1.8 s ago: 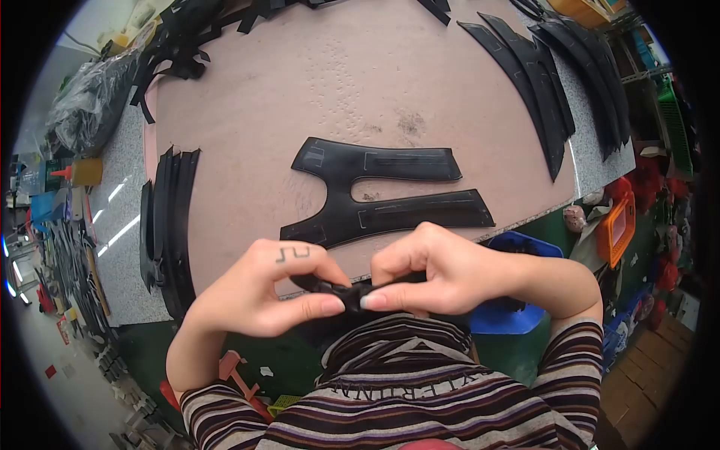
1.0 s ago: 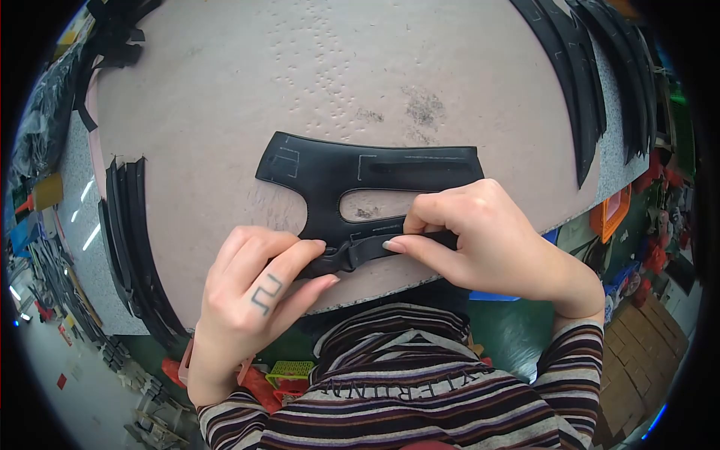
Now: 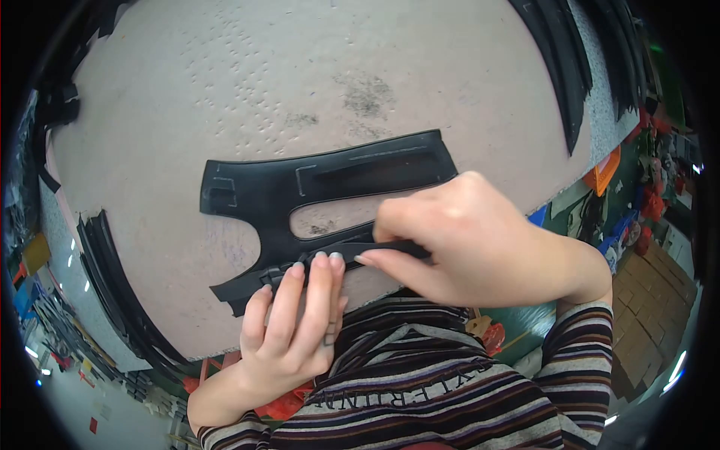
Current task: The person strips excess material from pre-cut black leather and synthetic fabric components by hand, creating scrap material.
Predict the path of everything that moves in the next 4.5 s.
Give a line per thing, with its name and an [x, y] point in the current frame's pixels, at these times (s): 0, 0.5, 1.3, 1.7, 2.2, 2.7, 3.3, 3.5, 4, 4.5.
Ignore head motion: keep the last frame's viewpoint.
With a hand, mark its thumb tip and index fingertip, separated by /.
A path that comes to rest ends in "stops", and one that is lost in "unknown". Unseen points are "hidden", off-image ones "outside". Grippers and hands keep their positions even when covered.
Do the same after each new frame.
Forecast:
black H-shaped leather panel: [276, 225] [276, 225] [276, 225] [276, 225] [276, 225] [276, 225] [276, 225] [276, 225] [276, 225] [293, 200]
black webbing strap with buckle: [315, 259] [326, 253] [289, 247] [331, 235] [334, 253] [338, 256] [337, 246] [337, 244] [314, 254] [306, 253]
left hand: [326, 295]/[328, 261] [359, 289]/[367, 245] [358, 281]/[363, 240] [316, 297]/[337, 250] [263, 310]/[243, 297] [253, 293]/[243, 295] [227, 308]/[222, 310] [226, 307]/[224, 314] [254, 327]/[233, 293] [290, 220]/[251, 186]
right hand: [377, 250]/[404, 244] [478, 220]/[492, 225] [403, 304]/[389, 249] [451, 280]/[459, 225] [347, 307]/[346, 280] [328, 321]/[306, 279] [295, 344]/[286, 306] [301, 345]/[270, 304] [282, 319]/[249, 287] [310, 343]/[273, 319]

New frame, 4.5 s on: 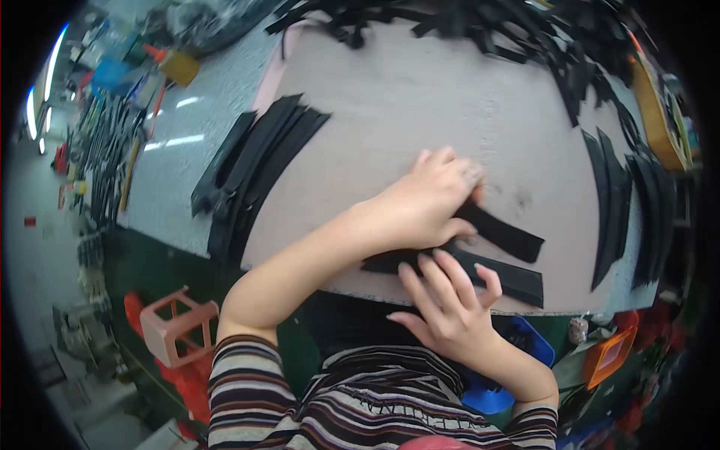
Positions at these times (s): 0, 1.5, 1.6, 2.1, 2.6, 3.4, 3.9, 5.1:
black H-shaped leather panel: [472, 216] hidden [261, 164] stops
black webbing strap with buckle: [428, 259] hidden hidden [244, 194] stops
black webbing strap with buckle: hidden [560, 106] [551, 229] [471, 300] [449, 264] [452, 253] [457, 254] [485, 273]
left hand: [467, 223]/[469, 193] [545, 108]/[546, 99] [537, 233]/[545, 222] [442, 322]/[460, 279] [424, 276]/[447, 243] [426, 261]/[440, 237] [444, 285]/[457, 264] [457, 310]/[463, 267]
right hand: [399, 312]/[409, 270] [569, 275]/[603, 243] [572, 267]/[600, 224] [491, 313]/[484, 323] [487, 279]/[492, 283] [488, 270]/[497, 276] [486, 274]/[498, 274] [531, 298]/[541, 303]

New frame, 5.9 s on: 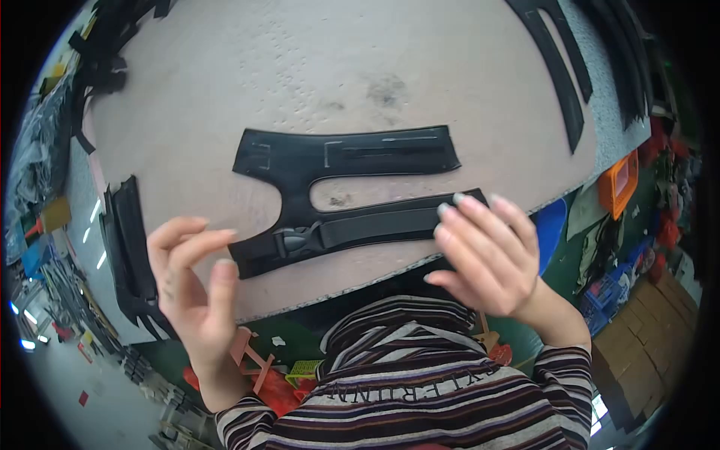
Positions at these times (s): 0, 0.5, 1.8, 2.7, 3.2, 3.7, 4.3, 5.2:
black H-shaped leather panel: [296, 199] [296, 199] [296, 199] [303, 192] [137, 250] [132, 252] [129, 262] [129, 262]
black webbing strap with buckle: [318, 236] [334, 248] [317, 237] [327, 225] [162, 291] hidden hidden [147, 287]
black H-shaped leather panel: [546, 22] [546, 22] [546, 22] [546, 22] [546, 22] [496, 37] [287, 214] [286, 209]
left hand: [238, 265]/[230, 234] [281, 278]/[263, 270] [243, 265]/[235, 272] [290, 160]/[259, 115] [143, 292]/[117, 278] [132, 275]/[119, 253] unknown
right hand: [428, 275]/[434, 237] [353, 282]/[345, 248] [291, 316]/[281, 261] [301, 300]/[267, 265] [395, 248]/[411, 232] [537, 120]/[539, 109] [413, 272]/[398, 255] [374, 358]/[359, 323]

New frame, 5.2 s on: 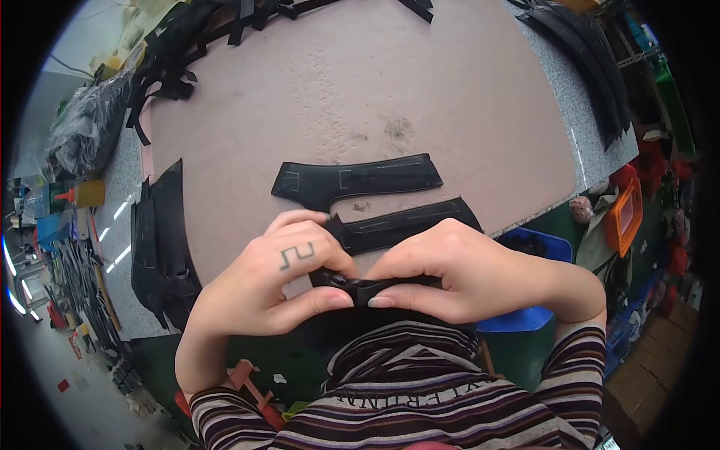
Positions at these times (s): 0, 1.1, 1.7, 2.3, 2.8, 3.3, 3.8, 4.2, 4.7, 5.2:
black webbing strap with buckle: [360, 291] [333, 237] [340, 233] [380, 226] [400, 225] [401, 224] [340, 228] [338, 248] [326, 247] [317, 247]
left hand: [349, 304]/[343, 273] [330, 268]/[317, 234] [328, 258]/[322, 229] [359, 260]/[355, 237] [370, 278]/[371, 242] [363, 273]/[369, 241] [298, 268]/[287, 236] [303, 280]/[291, 257] [294, 260]/[285, 255] [270, 272]/[262, 276]
right hand: [382, 305]/[372, 282] [377, 235]/[398, 231] [383, 234]/[399, 229] [456, 221]/[473, 229] [466, 217]/[481, 228] [399, 289]/[385, 243] [437, 258]/[442, 234] [369, 274]/[368, 256] [346, 289]/[332, 256] [320, 302]/[322, 277]

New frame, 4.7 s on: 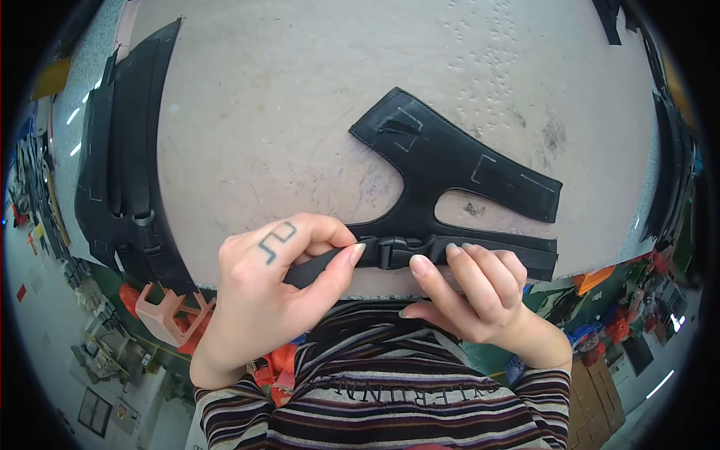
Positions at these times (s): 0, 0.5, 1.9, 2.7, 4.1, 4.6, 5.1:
black H-shaped leather panel: [420, 201] [420, 201] [164, 214] [110, 163] stops
black webbing strap with buckle: [411, 251] [400, 243] [189, 239] hidden [125, 208] stops
black H-shaped leather panel: hidden hidden hidden hidden [447, 193] [426, 199] [426, 199]
stack of black leather panels: [672, 169] [672, 169] [672, 169] [674, 156] [651, 145] stops
left hand: [348, 248]/[339, 240] [297, 251]/[282, 254] [120, 240]/[100, 204] [284, 274]/[230, 185] [305, 243]/[317, 230] unknown
right hand: [408, 305]/[410, 260] [370, 316]/[382, 281] [463, 308]/[487, 290] [659, 183]/[688, 174] [485, 285]/[490, 259] [517, 305]/[548, 288] [639, 366]/[645, 254]

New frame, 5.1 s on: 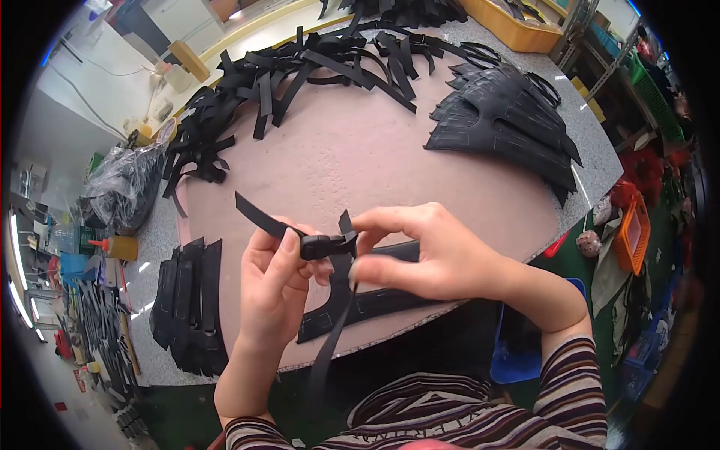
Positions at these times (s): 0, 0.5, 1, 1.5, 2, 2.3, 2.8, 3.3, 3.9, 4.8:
black webbing strap with buckle: [332, 244] [340, 302] [348, 346] [350, 339] [350, 337] [354, 336] [360, 372] [351, 310] [351, 296] [392, 292]
left hand: [288, 235]/[298, 228] [277, 295]/[230, 253] [358, 371]/[349, 340] [355, 355]/[349, 344] [355, 351]/[352, 344] [360, 355]/[355, 345] [355, 396]/[352, 375] [341, 328]/[334, 311] [342, 317]/[336, 300] [370, 313]/[370, 307]
right hand: [359, 264]/[346, 235] [359, 315]/[352, 294] [373, 353]/[381, 338] [379, 344]/[381, 337] [378, 342]/[382, 338] [378, 342]/[383, 336] [371, 386]/[391, 373] [401, 301]/[414, 298] [400, 297]/[413, 296] [462, 291]/[474, 294]

